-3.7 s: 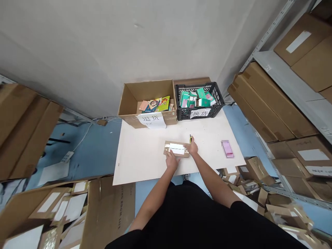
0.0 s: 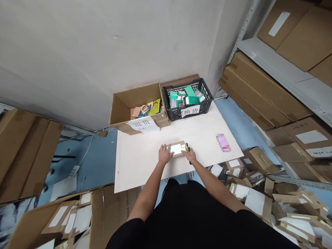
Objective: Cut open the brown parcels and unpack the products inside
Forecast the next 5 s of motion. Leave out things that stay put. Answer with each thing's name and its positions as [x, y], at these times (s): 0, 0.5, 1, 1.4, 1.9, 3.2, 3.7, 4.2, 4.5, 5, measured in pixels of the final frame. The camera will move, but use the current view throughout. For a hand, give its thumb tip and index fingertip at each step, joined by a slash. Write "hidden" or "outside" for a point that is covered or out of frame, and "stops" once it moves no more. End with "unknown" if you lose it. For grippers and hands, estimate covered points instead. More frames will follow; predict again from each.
small brown cardboard parcel: [176, 149] [174, 152] [156, 152] [145, 160] [146, 161] [150, 159] [149, 158] [150, 155] [158, 153] [161, 151]
black and yellow utility knife: [188, 151] [183, 149] [166, 154] [152, 156] [144, 153] [147, 153] [153, 163] [167, 160] [173, 144] [180, 153]
left hand: [173, 152]/[169, 145] [173, 160]/[171, 154] [154, 165]/[157, 159] [145, 165]/[143, 153] [145, 169]/[144, 152] [151, 166]/[148, 152] [151, 166]/[147, 152] [154, 161]/[147, 151] [163, 160]/[156, 154] [165, 156]/[163, 148]
right hand: [183, 150]/[188, 151] [181, 140]/[182, 144] [163, 147]/[164, 151] [147, 151]/[150, 153] [143, 154]/[144, 150] [147, 155]/[147, 150] [151, 169]/[152, 163] [162, 164]/[168, 157] [166, 148]/[173, 142] [174, 146]/[178, 150]

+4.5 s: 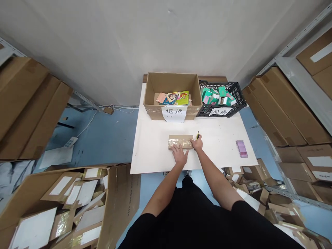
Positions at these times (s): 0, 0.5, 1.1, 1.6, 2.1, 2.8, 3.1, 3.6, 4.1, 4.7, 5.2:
small brown cardboard parcel: [181, 142] [183, 142] [183, 141] [184, 144] [188, 142] [187, 143] [187, 143] [186, 142] [190, 141] [186, 144] [187, 144]
black and yellow utility knife: [198, 138] [202, 147] [203, 150] [195, 134] [200, 141] [206, 152] [206, 152] [206, 154] [200, 147] [207, 146] [211, 147]
left hand: [187, 151]/[179, 143] [187, 147]/[186, 139] [187, 147]/[186, 139] [184, 146]/[178, 142] [188, 153]/[191, 141] [190, 149]/[189, 140] [189, 150]/[188, 141] [190, 149]/[189, 141] [187, 143]/[182, 135] [187, 146]/[177, 139] [186, 145]/[178, 139]
right hand: [189, 140]/[196, 136] [199, 140]/[201, 144] [198, 144]/[202, 149] [189, 136]/[194, 135] [194, 145]/[199, 142] [203, 143]/[204, 150] [203, 143]/[204, 149] [203, 147]/[205, 152] [195, 144]/[199, 144] [207, 142]/[208, 144] unknown

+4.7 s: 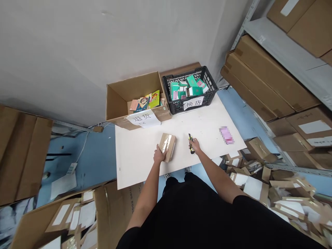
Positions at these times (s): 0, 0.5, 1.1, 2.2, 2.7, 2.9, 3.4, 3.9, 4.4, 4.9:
small brown cardboard parcel: [167, 147] [167, 147] [160, 148] [160, 150] stops
black and yellow utility knife: [191, 143] [194, 143] [199, 144] stops
left hand: [167, 150]/[157, 145] [166, 148]/[157, 144] [152, 152]/[156, 156] [147, 154]/[149, 148] [152, 166]/[155, 167] stops

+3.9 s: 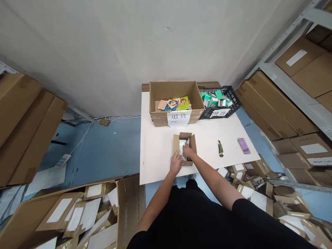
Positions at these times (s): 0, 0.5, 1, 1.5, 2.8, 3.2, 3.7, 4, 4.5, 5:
small brown cardboard parcel: [185, 149] [185, 149] [184, 149] [181, 149] [163, 149] stops
green and white product box: [183, 147] [184, 149] [184, 149] [182, 146] [190, 142] [193, 140] [197, 139] [198, 142] [197, 142] [200, 142]
pale green bottle: hidden hidden hidden hidden hidden [192, 141] [196, 140] [197, 142] [196, 141] [214, 126]
left hand: [183, 164]/[184, 163] [182, 163]/[184, 163] [183, 164]/[184, 163] [177, 162]/[180, 162] [162, 162]/[165, 156] [183, 147]/[187, 142] [194, 141]/[197, 136] [198, 148]/[195, 136] [199, 147]/[196, 138] [200, 151]/[195, 136]
right hand: [184, 152]/[182, 145] [185, 143]/[183, 140] [185, 148]/[185, 145] [182, 145]/[180, 134] [190, 148]/[191, 141] [193, 146]/[193, 138] [199, 144]/[199, 135] [201, 142]/[198, 139] [197, 146]/[196, 141] [214, 123]/[218, 120]

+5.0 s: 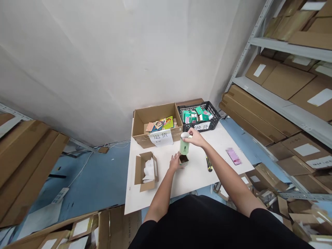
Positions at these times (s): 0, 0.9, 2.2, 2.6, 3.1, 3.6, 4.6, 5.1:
green and white product box: [184, 160] [187, 163] [183, 161] [183, 163] [183, 164] [179, 162] [182, 164] [188, 144]
pale green bottle: [185, 144] [183, 137] [181, 146] [181, 156] [183, 161] [180, 163] hidden hidden
left hand: [184, 170]/[179, 154] [187, 135]/[173, 122] [179, 145]/[179, 136] [180, 156]/[181, 148] [183, 164]/[184, 156] [175, 161]/[174, 157] [181, 169]/[179, 162] [188, 145]/[184, 141]
right hand: [184, 141]/[188, 137] [181, 150]/[186, 131] [185, 161]/[185, 152] [185, 155]/[187, 163] [185, 158]/[189, 164] [182, 166]/[180, 162] [185, 167]/[184, 163] [191, 143]/[190, 139]

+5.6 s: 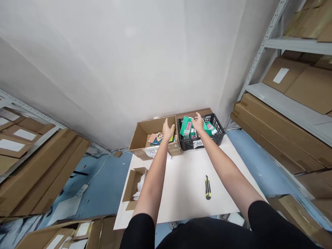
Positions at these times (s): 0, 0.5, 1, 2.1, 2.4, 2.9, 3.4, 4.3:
small brown cardboard parcel: [135, 187] [135, 187] [133, 189] outside hidden hidden hidden hidden
left hand: [175, 125]/[169, 119] [145, 173]/[145, 164] [138, 206]/[137, 199] outside outside outside/[296, 242] outside/[118, 244] outside
right hand: [190, 120]/[194, 113] [162, 159]/[160, 149] [141, 198]/[140, 191] outside outside outside [140, 241]/[135, 226] outside

